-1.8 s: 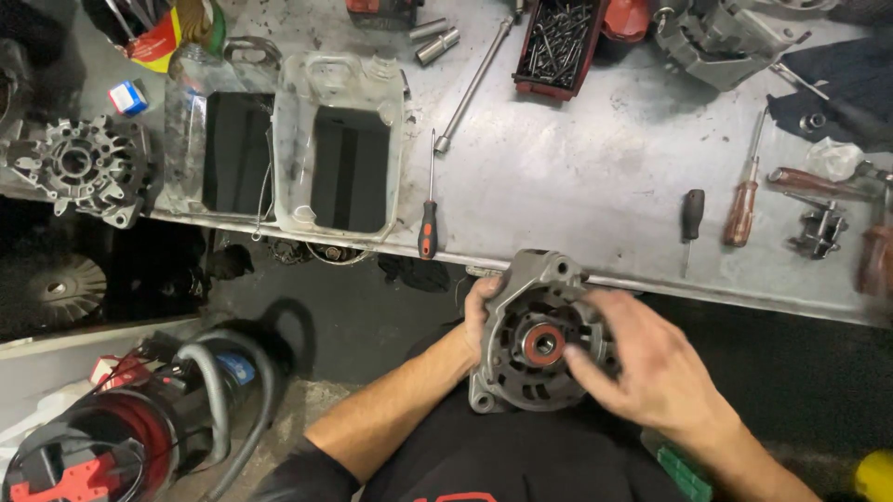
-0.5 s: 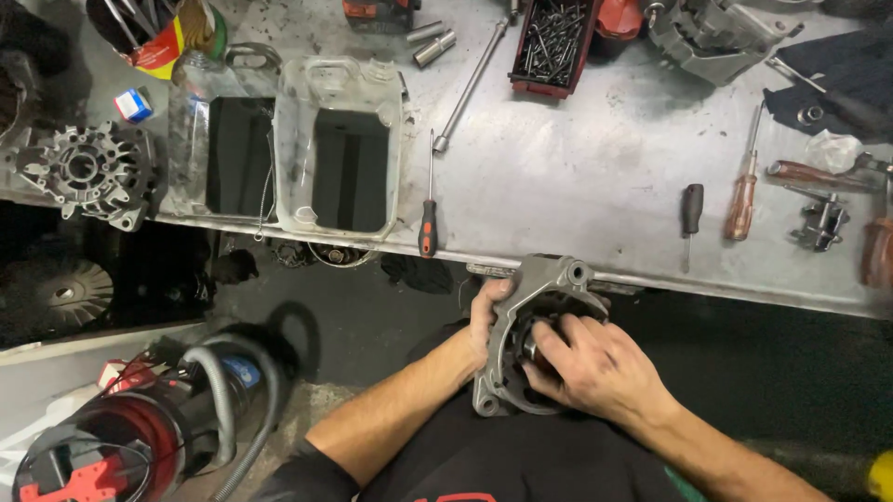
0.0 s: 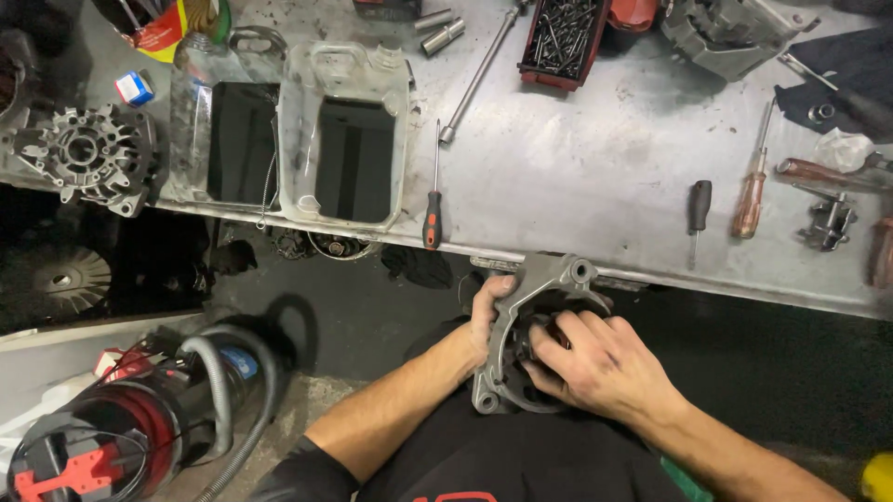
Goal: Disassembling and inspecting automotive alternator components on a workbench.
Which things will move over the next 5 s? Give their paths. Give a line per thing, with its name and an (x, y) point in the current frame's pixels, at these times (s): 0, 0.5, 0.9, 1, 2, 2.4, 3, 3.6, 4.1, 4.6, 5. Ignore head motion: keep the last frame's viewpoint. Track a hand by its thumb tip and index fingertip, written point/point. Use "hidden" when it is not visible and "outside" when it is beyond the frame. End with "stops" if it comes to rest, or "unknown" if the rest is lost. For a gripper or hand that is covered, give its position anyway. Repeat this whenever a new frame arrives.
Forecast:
grey aluminium alternator end housing: (533, 333) (538, 334) (535, 331) (534, 331) (534, 328) (532, 328) (535, 331) (530, 324) (529, 327) (535, 335) (556, 332)
ball bearing with orange seal: (540, 346) (546, 345) (546, 345) (547, 347) (544, 345) (540, 343) (541, 342) (542, 340) (535, 334) (553, 347) (604, 333)
left hand: (508, 278)/(547, 289) (511, 276)/(553, 293) (509, 275)/(553, 287) (510, 273)/(555, 285) (512, 269)/(557, 283) (511, 268)/(556, 286) (516, 273)/(555, 287) (504, 265)/(558, 280) (508, 269)/(555, 282) (513, 273)/(561, 287) (526, 270)/(579, 295)
right hand: (536, 367)/(537, 333) (537, 369)/(553, 323) (548, 379)/(545, 313) (559, 376)/(541, 308) (557, 370)/(530, 322) (529, 360)/(541, 319) (530, 361)/(548, 335) (540, 360)/(550, 297) (518, 349)/(549, 333) (547, 371)/(558, 331) (561, 364)/(584, 344)

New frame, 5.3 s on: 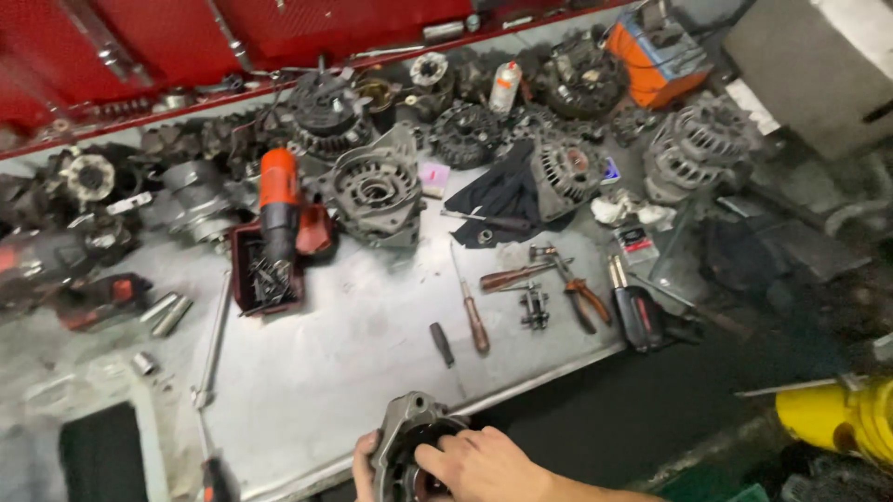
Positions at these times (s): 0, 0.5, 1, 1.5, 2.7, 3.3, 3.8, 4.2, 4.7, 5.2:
grey aluminium alternator end housing: (416, 453) (455, 378) (474, 349) (477, 349) (502, 365) (505, 359) stops
ball bearing with orange seal: (427, 485) (456, 436) (482, 391) (506, 351) hidden (519, 350) stops
right hand: (431, 494)/(437, 461) (498, 393)/(497, 392) (515, 373)/(500, 352) (524, 353)/(499, 328) (501, 369)/(511, 343) (523, 373)/(520, 335) (523, 372)/(512, 332) (515, 373)/(521, 347) (507, 368)/(520, 343) (511, 367)/(518, 339)

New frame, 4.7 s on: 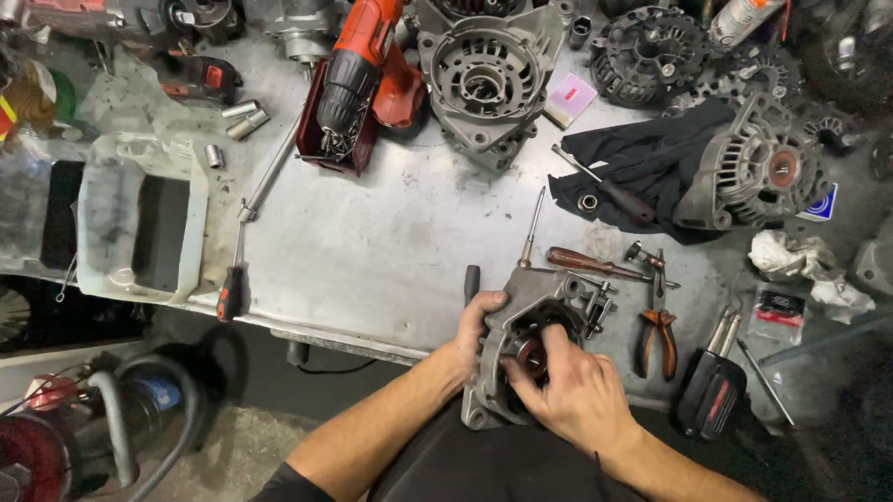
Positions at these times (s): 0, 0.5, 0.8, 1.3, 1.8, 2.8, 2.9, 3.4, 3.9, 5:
grey aluminium alternator end housing: (522, 349) (523, 347) (523, 347) (525, 346) (523, 347) (510, 340) (493, 332) (439, 349) (442, 340) (621, 494)
ball bearing with orange seal: (533, 357) (534, 357) (532, 356) (534, 357) (527, 352) (515, 344) (496, 334) (441, 357) (450, 362) (624, 500)
left hand: (499, 293)/(538, 315) (500, 293)/(541, 311) (498, 292)/(539, 314) (497, 291)/(541, 308) (497, 291)/(540, 308) (471, 280)/(537, 283) (449, 280)/(519, 279) (378, 317)/(415, 304) (387, 323)/(420, 313) (574, 413)/(658, 424)
right hand: (509, 364)/(541, 348) (512, 367)/(541, 343) (515, 373)/(539, 331) (530, 387)/(537, 331) (537, 394)/(527, 339) (554, 352)/(563, 322) (572, 332)/(579, 306) (567, 274)/(579, 213) (490, 341)/(488, 285) (742, 449)/(845, 391)

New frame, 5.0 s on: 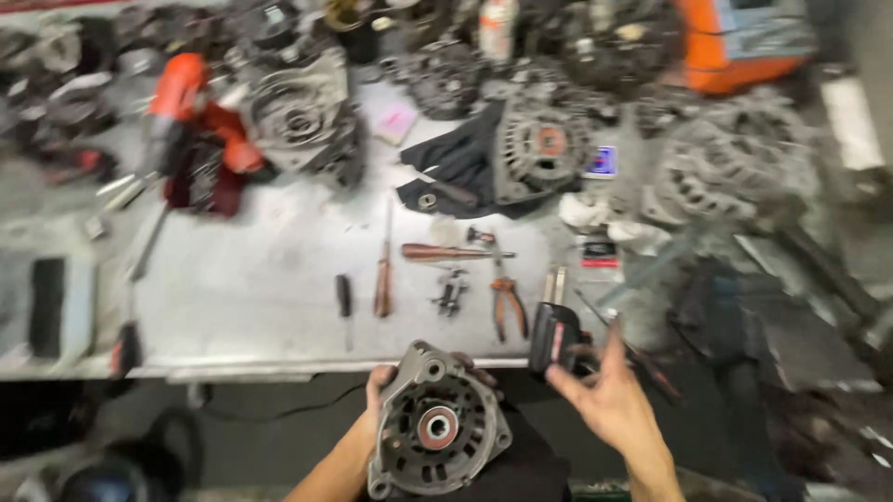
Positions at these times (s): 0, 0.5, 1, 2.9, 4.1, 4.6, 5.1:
grey aluminium alternator end housing: (435, 423) (389, 411) (390, 383) (246, 349) (382, 343) (487, 397) (618, 463)
ball bearing with orange seal: (438, 427) (396, 422) (400, 402) hidden (388, 379) (492, 416) (617, 460)
left hand: (387, 362)/(466, 360) (337, 428)/(391, 392) (331, 387)/(353, 376) (234, 361)/(274, 355) unknown
right hand: (552, 371)/(618, 307) (427, 331)/(469, 245) (393, 328)/(422, 241) (259, 379)/(248, 340) (381, 397)/(389, 366) outside outside

